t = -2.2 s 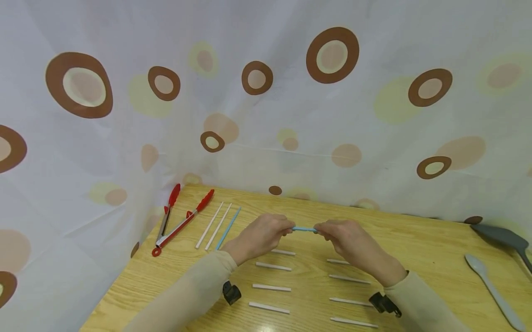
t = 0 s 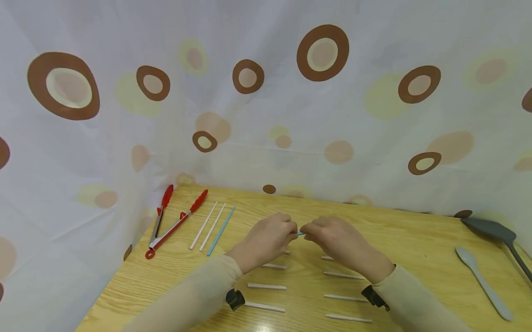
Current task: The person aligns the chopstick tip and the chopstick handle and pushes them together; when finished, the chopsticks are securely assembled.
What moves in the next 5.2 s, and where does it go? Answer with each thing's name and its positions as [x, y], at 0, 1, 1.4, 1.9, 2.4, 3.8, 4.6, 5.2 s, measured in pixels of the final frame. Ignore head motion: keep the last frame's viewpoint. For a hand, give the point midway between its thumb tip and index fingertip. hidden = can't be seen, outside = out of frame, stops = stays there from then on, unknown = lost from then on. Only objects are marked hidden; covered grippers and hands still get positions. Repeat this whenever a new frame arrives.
blue chopstick: [300, 234] [244, 227] [238, 230] [234, 231] [234, 231] [234, 225] stops
white chopstick handle: [287, 252] [287, 252] [287, 252] [287, 252] [287, 252] [279, 251] [283, 225] [292, 227]
white chopstick tip: [327, 257] [327, 257] [327, 257] [327, 257] [331, 259] [328, 244] [327, 232] [317, 228]
left hand: [300, 234] [250, 220] [243, 222] [240, 225] [241, 224] [282, 245] [284, 224] [293, 223]
right hand: [310, 233] [332, 246] [335, 252] [337, 256] [340, 257] [336, 243] [335, 233] [328, 228]

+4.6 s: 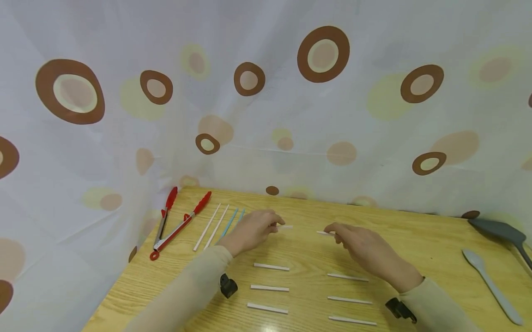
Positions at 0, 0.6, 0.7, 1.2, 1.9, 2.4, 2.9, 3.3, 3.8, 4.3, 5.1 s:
white chopstick handle: [283, 226] [293, 226] [293, 226] [294, 227] [296, 230] [296, 231] [297, 230] [298, 229] [298, 229] [295, 232] [287, 229]
white chopstick tip: [328, 233] [319, 228] [318, 228] [316, 229] [315, 231] [315, 234] [315, 231] [315, 230] [314, 231] [311, 233] [298, 224]
left hand: [287, 225] [296, 225] [296, 225] [298, 227] [297, 227] [296, 230] [297, 228] [297, 227] [295, 228] [294, 232] [292, 232]
right hand: [338, 234] [330, 229] [330, 229] [328, 231] [326, 235] [326, 236] [326, 233] [325, 231] [324, 230] [321, 233] [310, 227]

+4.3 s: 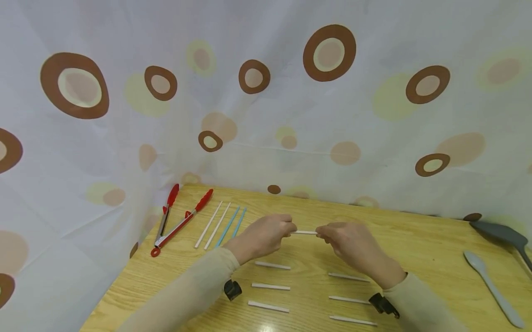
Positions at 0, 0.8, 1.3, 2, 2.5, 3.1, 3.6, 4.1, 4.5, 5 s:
white chopstick handle: [298, 231] [291, 230] [248, 245] [239, 248] [238, 249] [240, 249] [243, 244] stops
white chopstick tip: [313, 232] [300, 223] [265, 213] [250, 218] stops
white chopstick handle: [273, 266] [273, 266] [273, 266] [273, 266] [273, 266] [273, 266] [273, 266] [273, 266] [283, 268] [286, 259]
white chopstick tip: [348, 277] [348, 277] [348, 277] [348, 277] [348, 277] [337, 277] [337, 274] [335, 269] [334, 268] [330, 261]
left hand: [296, 231] [294, 231] [267, 224] [254, 223] [255, 226] [256, 228] [268, 225] [292, 256] [289, 262] [290, 254]
right hand: [323, 233] [312, 227] [326, 258] [343, 272] [343, 272] [344, 272] [343, 265] [339, 258] [337, 259] [334, 254]

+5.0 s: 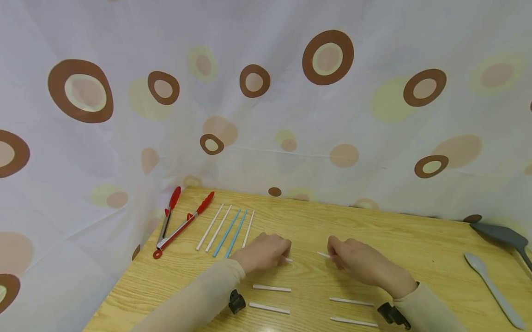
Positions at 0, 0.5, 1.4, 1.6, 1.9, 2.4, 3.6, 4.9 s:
white chopstick handle: [286, 259] [295, 238] [302, 239] [302, 239] [304, 239] [305, 241] [302, 241] [299, 239]
white chopstick tip: [327, 255] [320, 243] [317, 241] [317, 240] [316, 241] [316, 243] [312, 242] [307, 236]
left hand: [290, 256] [300, 239] [307, 239] stops
right hand: [334, 255] [327, 244] [324, 241] [324, 241] [324, 242] [325, 244] [322, 244] [316, 236]

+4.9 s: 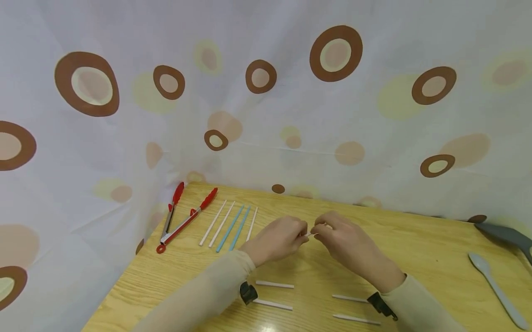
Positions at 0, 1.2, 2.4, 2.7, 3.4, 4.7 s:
white chopstick handle: [304, 237] [269, 250] [257, 247] [255, 253] [255, 253] hidden
white chopstick tip: [312, 234] [276, 219] [263, 220] stops
white chopstick handle: [275, 284] [275, 284] [275, 284] [275, 284] [275, 284] [292, 253]
white chopstick tip: [351, 298] [351, 298] [351, 298] [340, 297] [340, 283] [336, 253]
left hand: [310, 237] [283, 224] [271, 224] [272, 219] [290, 246] [298, 250]
right hand: [320, 234] [342, 283] [347, 294] [347, 294] [345, 281] [340, 251]

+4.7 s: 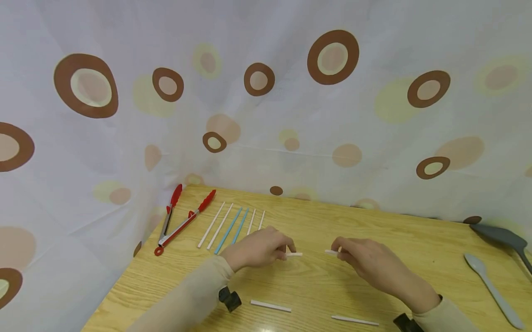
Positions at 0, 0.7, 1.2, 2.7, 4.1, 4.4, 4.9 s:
white chopstick handle: [290, 255] [300, 241] [301, 241] [310, 240] [313, 246] [282, 256] [277, 254]
white chopstick tip: [334, 253] [326, 244] [323, 242] [321, 240] [321, 244] [313, 228] [289, 218]
left hand: [296, 251] [306, 240] [307, 240] [308, 238] [314, 248] [306, 241] [288, 234]
right hand: [338, 252] [330, 244] [330, 244] [329, 241] [329, 245] [332, 256] [343, 302]

